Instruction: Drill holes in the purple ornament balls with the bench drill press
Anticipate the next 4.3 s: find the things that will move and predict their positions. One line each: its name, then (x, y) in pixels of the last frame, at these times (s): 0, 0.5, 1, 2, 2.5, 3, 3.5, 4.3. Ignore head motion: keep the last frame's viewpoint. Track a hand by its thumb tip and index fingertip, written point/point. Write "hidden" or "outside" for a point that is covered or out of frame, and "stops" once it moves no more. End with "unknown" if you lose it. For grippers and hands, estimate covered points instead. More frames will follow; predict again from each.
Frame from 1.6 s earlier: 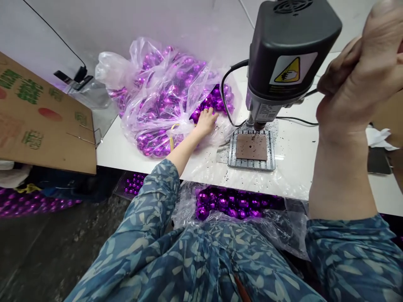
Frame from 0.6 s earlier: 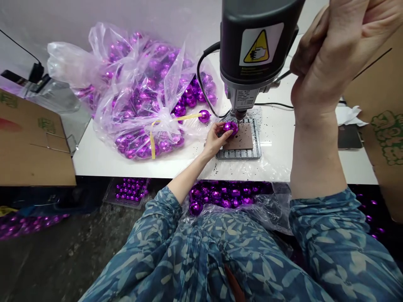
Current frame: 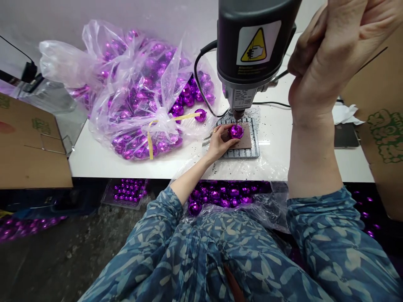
drill press feed lever: (281, 75) (277, 85) (276, 90) (282, 77) (279, 76) (281, 77) (281, 78) (279, 84)
shiny purple ornament ball: (236, 132) (236, 131) (237, 132) (245, 201) hidden hidden hidden hidden
shiny purple ornament ball: (200, 116) (200, 116) (200, 116) (200, 116) (202, 113) (217, 132) (230, 127) (236, 132)
left hand: (241, 139)/(235, 127) (240, 138)/(234, 127) (241, 139)/(234, 127) (242, 209)/(246, 206) (208, 114)/(204, 105) (214, 125)/(214, 122) (232, 130)/(227, 121) (241, 139)/(235, 126)
right hand: outside/(329, 30) (334, 40)/(312, 93) (302, 94)/(304, 114) outside/(322, 45) outside/(312, 48) outside/(314, 52) outside/(315, 61) (336, 39)/(309, 93)

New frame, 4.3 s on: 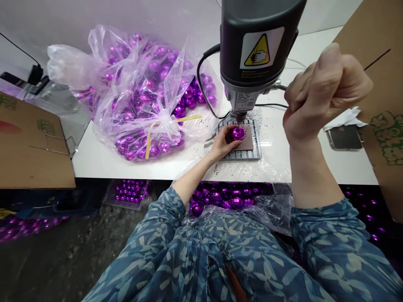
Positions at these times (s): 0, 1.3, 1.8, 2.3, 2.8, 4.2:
drill press feed lever: (281, 87) (283, 81) (282, 74) (287, 68) (286, 73) (280, 87)
shiny purple ornament ball: hidden hidden hidden (193, 96) (207, 128) (239, 133)
left hand: (242, 141)/(237, 127) (241, 139)/(232, 128) (221, 156)/(221, 154) (197, 108)/(201, 103) (202, 121)/(202, 121) (242, 140)/(238, 129)
right hand: (339, 44)/(311, 95) outside/(319, 65) unknown

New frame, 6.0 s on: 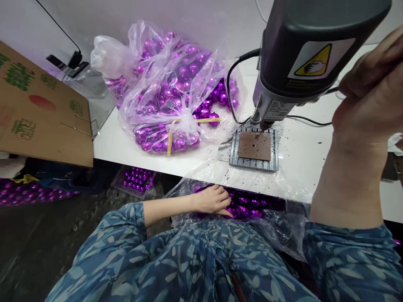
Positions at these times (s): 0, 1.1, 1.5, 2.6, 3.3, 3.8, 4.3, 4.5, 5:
drill press feed lever: (332, 91) (332, 95) (332, 96) (322, 106) (321, 107) (333, 88) (335, 88) (335, 88) (334, 93)
shiny purple ornament ball: (214, 120) (245, 137) (253, 138) (257, 142) (257, 141) hidden hidden hidden hidden
shiny purple ornament ball: hidden hidden hidden hidden hidden hidden (211, 108) (217, 112) (239, 138)
left hand: (230, 208)/(228, 198) (243, 134)/(242, 134) (254, 143)/(249, 131) (257, 150)/(254, 136) (258, 150)/(254, 137) (233, 190)/(234, 187) (214, 111)/(215, 104) (212, 106)/(215, 103) (240, 135)/(239, 130)
right hand: outside/(393, 65) outside/(389, 60) outside/(399, 65) (402, 90)/(364, 127) (374, 103)/(347, 132) outside/(388, 71) unknown

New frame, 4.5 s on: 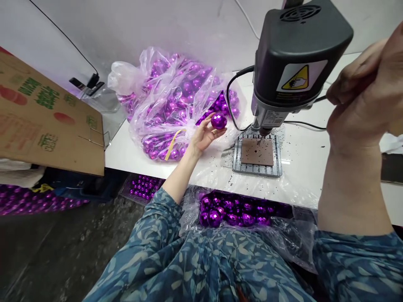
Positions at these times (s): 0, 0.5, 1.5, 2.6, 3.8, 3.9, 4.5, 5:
drill press feed lever: (321, 98) (320, 103) (320, 103) (312, 114) (320, 99) (320, 99) (321, 99) (319, 103)
shiny purple ornament ball: (219, 121) (241, 145) (257, 149) (257, 147) hidden hidden hidden hidden
shiny purple ornament ball: hidden hidden hidden hidden hidden hidden (216, 119) (242, 148)
left hand: (214, 116)/(216, 113) (241, 142)/(240, 137) (262, 157)/(257, 142) (262, 156)/(257, 141) (239, 210)/(240, 204) (224, 138)/(230, 138) (216, 117)/(213, 113) (243, 147)/(239, 140)
right hand: outside/(360, 81) outside/(359, 72) outside/(359, 71) (354, 118)/(340, 140) outside/(363, 82) outside/(360, 81) outside/(357, 83) outside/(358, 82)

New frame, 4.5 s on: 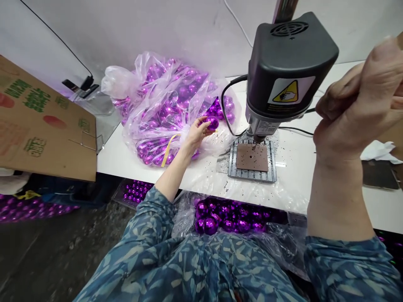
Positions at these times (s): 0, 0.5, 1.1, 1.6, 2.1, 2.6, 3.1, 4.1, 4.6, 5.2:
drill press feed lever: (310, 111) (309, 114) (311, 116) (310, 118) (305, 123) (302, 125) (311, 111) (312, 111) (310, 115) (310, 115)
shiny purple ornament ball: (212, 123) (238, 153) (248, 151) (252, 153) (252, 153) (252, 152) (245, 166) hidden hidden hidden
shiny purple ornament ball: hidden hidden (209, 136) (209, 136) (209, 136) (209, 136) (209, 136) (203, 129) (249, 151) (255, 153)
left hand: (212, 121)/(209, 117) (238, 152)/(235, 145) (250, 153)/(245, 145) (255, 158)/(251, 147) (256, 159)/(250, 148) (255, 159)/(250, 148) (252, 172)/(248, 163) (215, 128)/(210, 121) (250, 155)/(244, 142) (257, 161)/(250, 148)
right hand: outside/(344, 96) (391, 47)/(345, 95) outside/(340, 97) (394, 62)/(344, 108) (358, 112)/(333, 143) (326, 141)/(316, 156) (390, 5)/(357, 77) outside/(347, 88) outside/(349, 95) outside/(350, 95)

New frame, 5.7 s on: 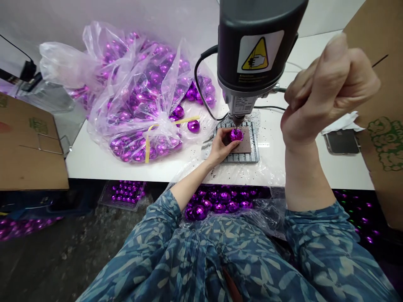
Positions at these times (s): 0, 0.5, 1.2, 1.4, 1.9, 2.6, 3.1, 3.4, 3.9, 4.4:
drill press feed lever: (281, 90) (278, 97) (279, 95) (284, 83) (281, 80) (282, 84) (283, 85) (284, 85) (279, 93) (278, 96)
shiny purple ornament ball: (236, 135) (236, 135) (236, 135) (232, 164) hidden hidden hidden hidden hidden hidden
shiny purple ornament ball: (193, 126) (193, 126) (193, 126) (193, 126) (194, 124) (222, 139) (232, 134) (236, 135) stops
left hand: (241, 141)/(233, 131) (240, 141)/(233, 131) (242, 139)/(232, 131) (245, 168)/(237, 157) (201, 127)/(199, 122) (221, 130)/(223, 133) (238, 142)/(231, 129) stops
right hand: (347, 36)/(310, 97) (305, 100)/(292, 123) (314, 84)/(297, 114) outside/(318, 54) outside/(318, 54) outside/(318, 58) outside/(313, 63) outside/(317, 65) (338, 57)/(309, 109) (318, 88)/(301, 120)

